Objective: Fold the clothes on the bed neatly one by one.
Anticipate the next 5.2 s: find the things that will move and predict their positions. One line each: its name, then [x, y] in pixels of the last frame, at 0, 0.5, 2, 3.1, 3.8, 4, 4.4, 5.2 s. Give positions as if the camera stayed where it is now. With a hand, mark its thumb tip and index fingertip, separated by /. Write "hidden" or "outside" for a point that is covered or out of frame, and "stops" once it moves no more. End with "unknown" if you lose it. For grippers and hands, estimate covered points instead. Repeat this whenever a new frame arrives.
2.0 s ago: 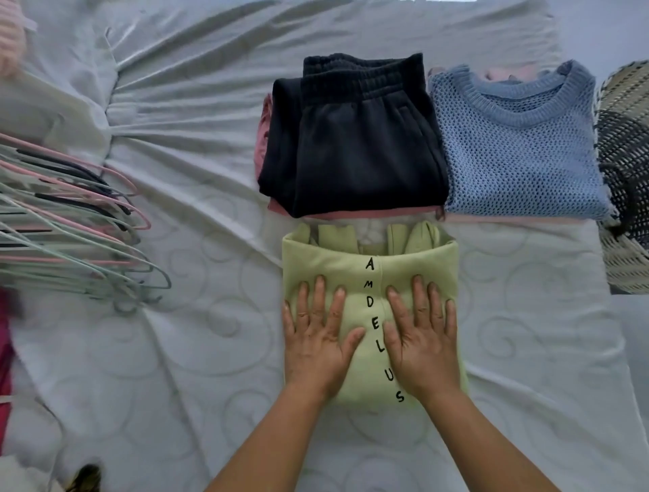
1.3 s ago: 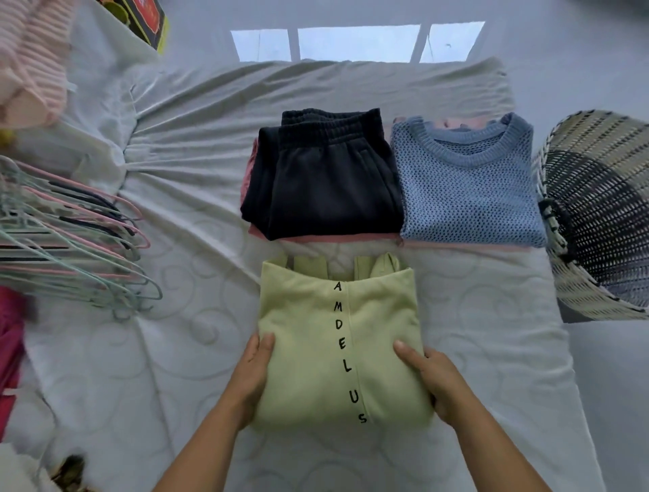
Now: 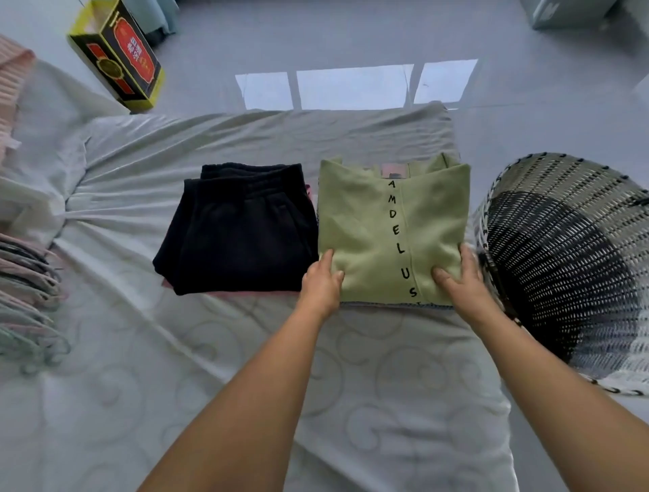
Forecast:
pale pink hooded zip jacket: hidden hidden outside outside outside outside outside [98, 489]
left hand: [339, 267]/[329, 247] [261, 325]/[266, 306] outside outside outside outside outside outside
right hand: [430, 266]/[459, 240] [435, 316]/[471, 286] outside outside outside outside outside outside

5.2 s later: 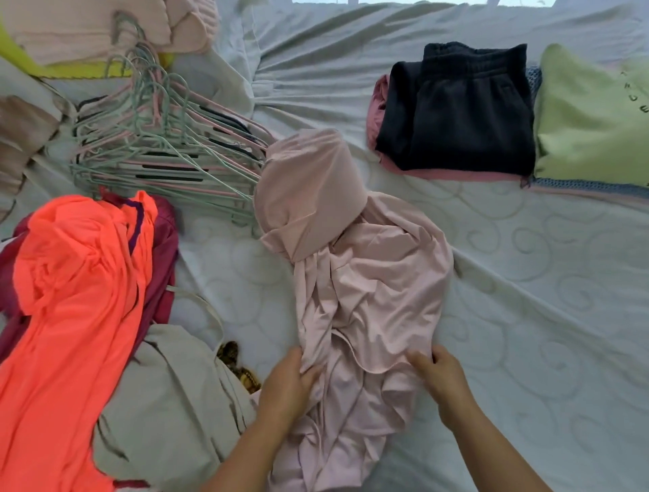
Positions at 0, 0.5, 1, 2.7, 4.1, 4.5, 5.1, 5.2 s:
pale pink hooded zip jacket: [355, 320] [375, 313] [461, 277] [462, 292] [373, 332] [377, 206] outside [464, 185]
left hand: [318, 359]/[307, 356] [435, 390]/[409, 344] [394, 349]/[375, 325] [350, 349]/[354, 348] [306, 276]/[299, 283] [225, 40]/[226, 46] unknown
right hand: [409, 354]/[412, 353] [453, 263]/[443, 275] [549, 333]/[545, 330] [472, 390]/[477, 353] [419, 245]/[423, 241] [534, 29]/[528, 41] outside [594, 247]/[584, 249]

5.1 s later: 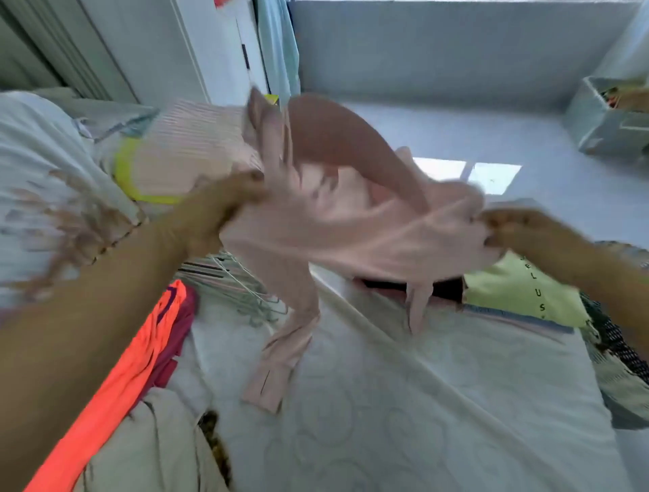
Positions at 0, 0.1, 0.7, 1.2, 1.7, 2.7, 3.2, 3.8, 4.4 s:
pale pink hooded zip jacket: [355, 221] [366, 298] [363, 409] [364, 400] [362, 400] [365, 409] [368, 370] [366, 380] [364, 401]
left hand: [279, 199]/[287, 193] [307, 326]/[311, 308] [321, 446]/[278, 410] outside [371, 472]/[375, 469] [365, 380]/[364, 382] [346, 474]/[346, 477] [276, 417]/[277, 421] [251, 470]/[253, 457]
right hand: [475, 244]/[456, 240] [452, 346]/[453, 349] [418, 468]/[415, 419] outside/[409, 474] [392, 413]/[386, 408] [378, 336]/[386, 342] [411, 265]/[410, 267] [454, 429]/[455, 429] outside/[477, 489]

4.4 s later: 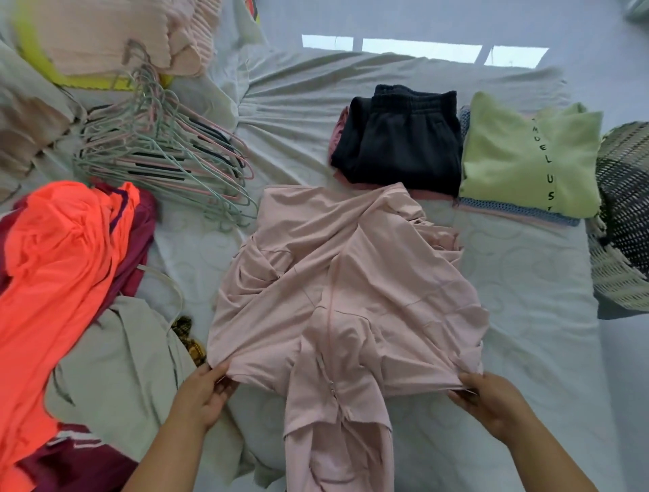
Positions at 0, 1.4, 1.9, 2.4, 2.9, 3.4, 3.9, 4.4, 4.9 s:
pale pink hooded zip jacket: [343, 299] [417, 203] hidden [355, 326] [361, 345] [361, 325] [349, 260] [350, 262] [346, 276]

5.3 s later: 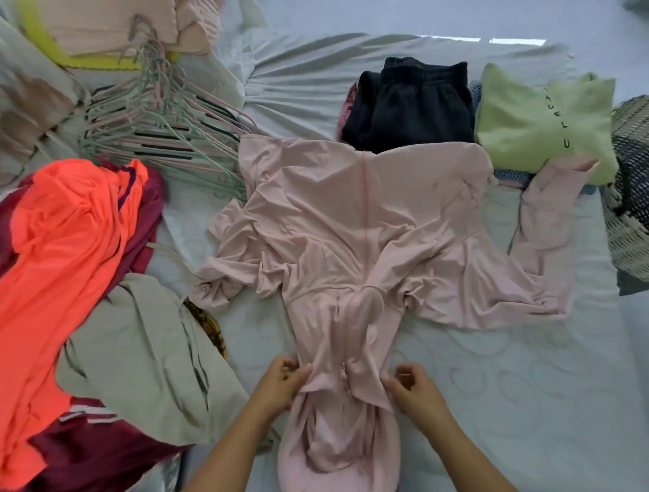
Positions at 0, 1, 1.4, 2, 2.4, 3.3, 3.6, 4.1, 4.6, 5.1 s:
pale pink hooded zip jacket: [365, 259] [366, 272] [368, 268] [369, 271] [353, 222] [363, 270] [364, 266] [360, 262] [362, 266] [364, 277]
left hand: [310, 363]/[301, 372] [258, 354]/[253, 355] [215, 261]/[224, 268] [139, 236]/[148, 246] [274, 203]/[277, 186] [274, 239]/[275, 236] [235, 221]/[227, 215] [216, 284]/[226, 257] [221, 311]/[219, 303] [285, 272]/[287, 246]
right hand: [380, 376]/[390, 372] [513, 369]/[520, 383] [422, 336]/[425, 313] [389, 300]/[394, 287] [393, 260]/[378, 262] [445, 251]/[445, 251] [467, 213]/[463, 212] [474, 219]/[482, 235] [495, 236]/[500, 245] [510, 293]/[526, 283]

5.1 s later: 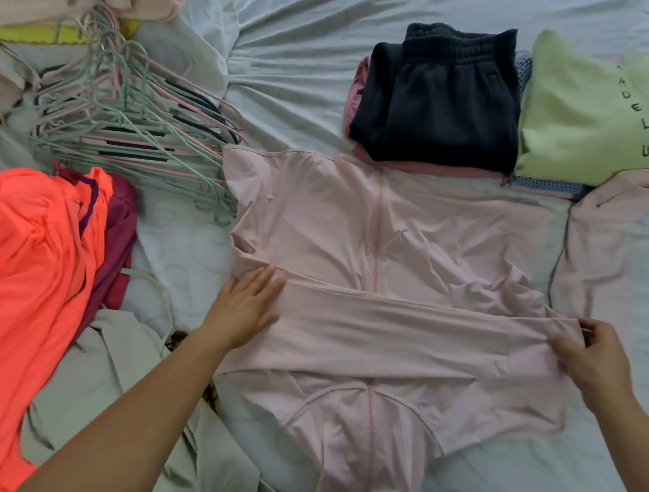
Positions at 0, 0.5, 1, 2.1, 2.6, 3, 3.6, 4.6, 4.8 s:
pale pink hooded zip jacket: [375, 309] [375, 304] [389, 304] [407, 334] [380, 329] [358, 298] [394, 303] [384, 307] [398, 303]
left hand: [283, 306]/[285, 271] [251, 185]/[245, 201] [337, 172]/[328, 160] [271, 397]/[287, 355] [313, 405]/[296, 357] [267, 354]/[277, 364] [278, 325]/[272, 311] [542, 252]/[527, 252] [551, 238]/[530, 211]
right hand: [548, 335]/[567, 321] [535, 299]/[521, 313] [546, 316]/[534, 317] [626, 265]/[602, 262] outside [347, 170]/[339, 162] [335, 324]/[338, 325] [581, 312]/[610, 323] [574, 351]/[581, 361]

